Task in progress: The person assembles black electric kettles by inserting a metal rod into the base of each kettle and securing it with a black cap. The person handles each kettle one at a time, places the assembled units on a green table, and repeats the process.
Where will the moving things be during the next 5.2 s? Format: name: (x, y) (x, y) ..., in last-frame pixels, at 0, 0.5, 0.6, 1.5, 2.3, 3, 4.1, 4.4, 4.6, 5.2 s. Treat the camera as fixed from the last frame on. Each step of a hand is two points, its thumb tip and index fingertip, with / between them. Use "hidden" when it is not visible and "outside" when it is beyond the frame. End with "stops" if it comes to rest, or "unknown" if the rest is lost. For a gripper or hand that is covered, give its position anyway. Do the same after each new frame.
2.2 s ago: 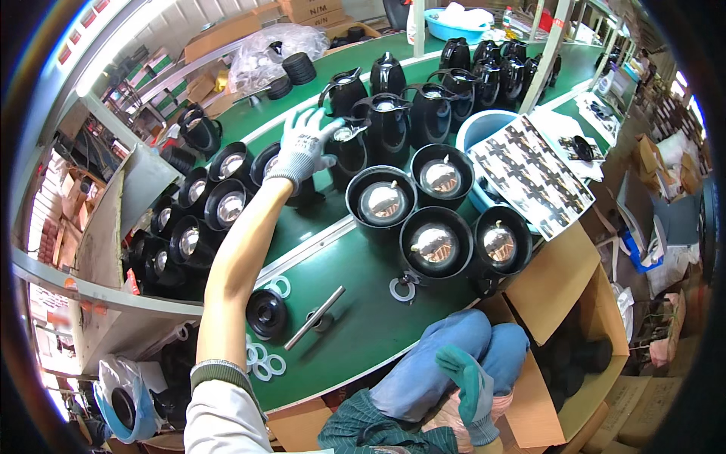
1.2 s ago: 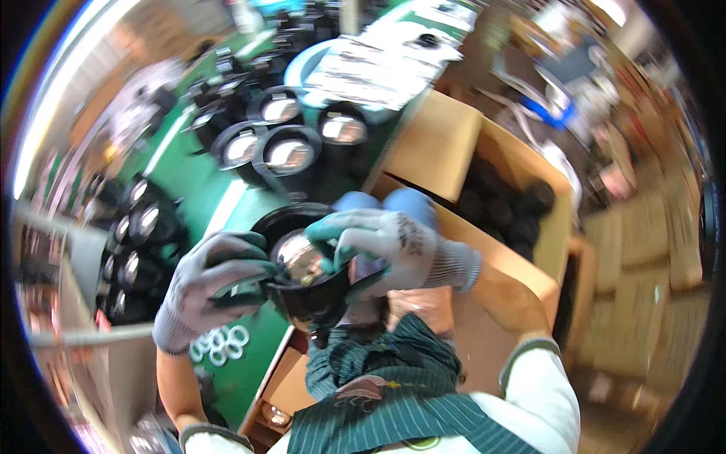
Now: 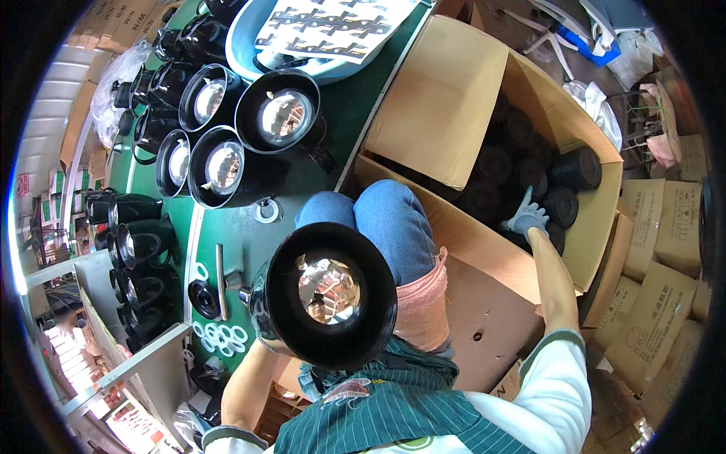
black kettle: (323, 295) (327, 300) (320, 315) (315, 312) (298, 313) (304, 316) (349, 339) stops
round black base cap: hidden (405, 338) (389, 365) (372, 367) (377, 300) (376, 339) (345, 346) (357, 349) (335, 364) (332, 347)
metal T-handle wrench: (223, 281) (223, 281) (223, 281) (223, 281) (223, 281) (223, 281) (335, 331) (344, 327) (330, 358) (334, 336)
left hand: (310, 296)/(315, 272) (302, 285)/(307, 260) (290, 285)/(295, 262) (268, 313)/(268, 286) (240, 322)/(230, 305) (255, 320)/(245, 292) (315, 342)/(325, 301) (334, 343)/(331, 303) (300, 325)/(324, 303) (366, 250)/(372, 244)
right hand: (504, 222)/(532, 184) (400, 386)/(390, 274) (389, 405)/(371, 313) (383, 404)/(380, 320) (359, 317)/(355, 259) (372, 372)/(362, 304) (420, 303)/(353, 238) (397, 287)/(361, 252) (417, 351)/(375, 341) (326, 424)/(315, 407)

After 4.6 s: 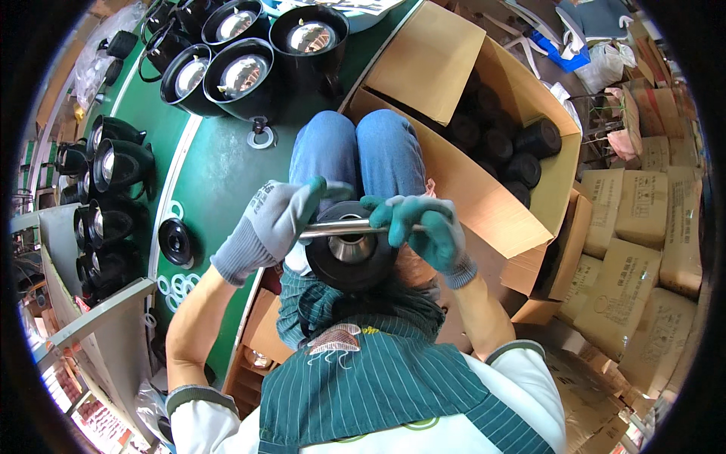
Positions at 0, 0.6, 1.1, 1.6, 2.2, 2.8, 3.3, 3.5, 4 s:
black kettle: (349, 255) (349, 255) (350, 244) (204, 200) (145, 66) (149, 58) stops
black kettle: (113, 133) (113, 133) (113, 133) (113, 133) (113, 133) (93, 108) (163, 155) (309, 176) (327, 189)
round black base cap: (351, 247) (343, 235) (359, 227) (242, 122) hidden hidden hidden hidden hidden
metal T-handle wrench: (352, 229) (352, 215) (209, 198) stops
left hand: (318, 196)/(338, 187) (385, 137)/(382, 146) (218, 210)/(222, 218) (197, 265)/(152, 244) (150, 64)/(136, 56) (93, 120)/(84, 109) (127, 238)/(118, 201) (198, 216)/(182, 159) (285, 195)/(280, 166)
right hand: (443, 216)/(397, 212) (330, 344)/(318, 316) (362, 283)/(367, 207) (291, 133)/(259, 142) (331, 257)/(300, 216) (297, 217)/(288, 211) (227, 206)/(170, 150) (357, 256)/(371, 201) (410, 311)/(433, 249)

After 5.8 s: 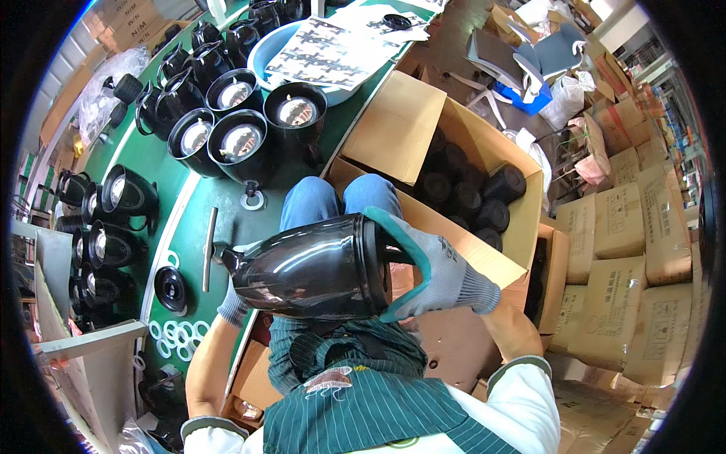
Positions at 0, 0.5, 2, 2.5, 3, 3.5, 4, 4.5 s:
black kettle: (306, 269) (313, 281) (289, 271) (363, 260) (334, 279) stops
round black base cap: (375, 267) (395, 272) (365, 263) (396, 201) (329, 275) (341, 277) (321, 295) (321, 291)
metal T-handle wrench: (212, 250) (212, 250) (212, 250) (212, 250) (238, 234) (315, 247) (317, 278) (324, 277)
left hand: (246, 255)/(269, 248) (263, 271)/(261, 246) (251, 263)/(251, 245) (306, 304)/(298, 265) (245, 254)/(231, 227) (340, 286)/(298, 240) (289, 253)/(282, 225) (351, 221)/(360, 217)
right hand: (390, 319)/(373, 213) (403, 268)/(384, 252) (365, 315)/(370, 212) (397, 215)/(373, 185) (349, 270)/(330, 201) (305, 209)/(284, 213) (371, 238)/(347, 248) (333, 375)/(337, 357)

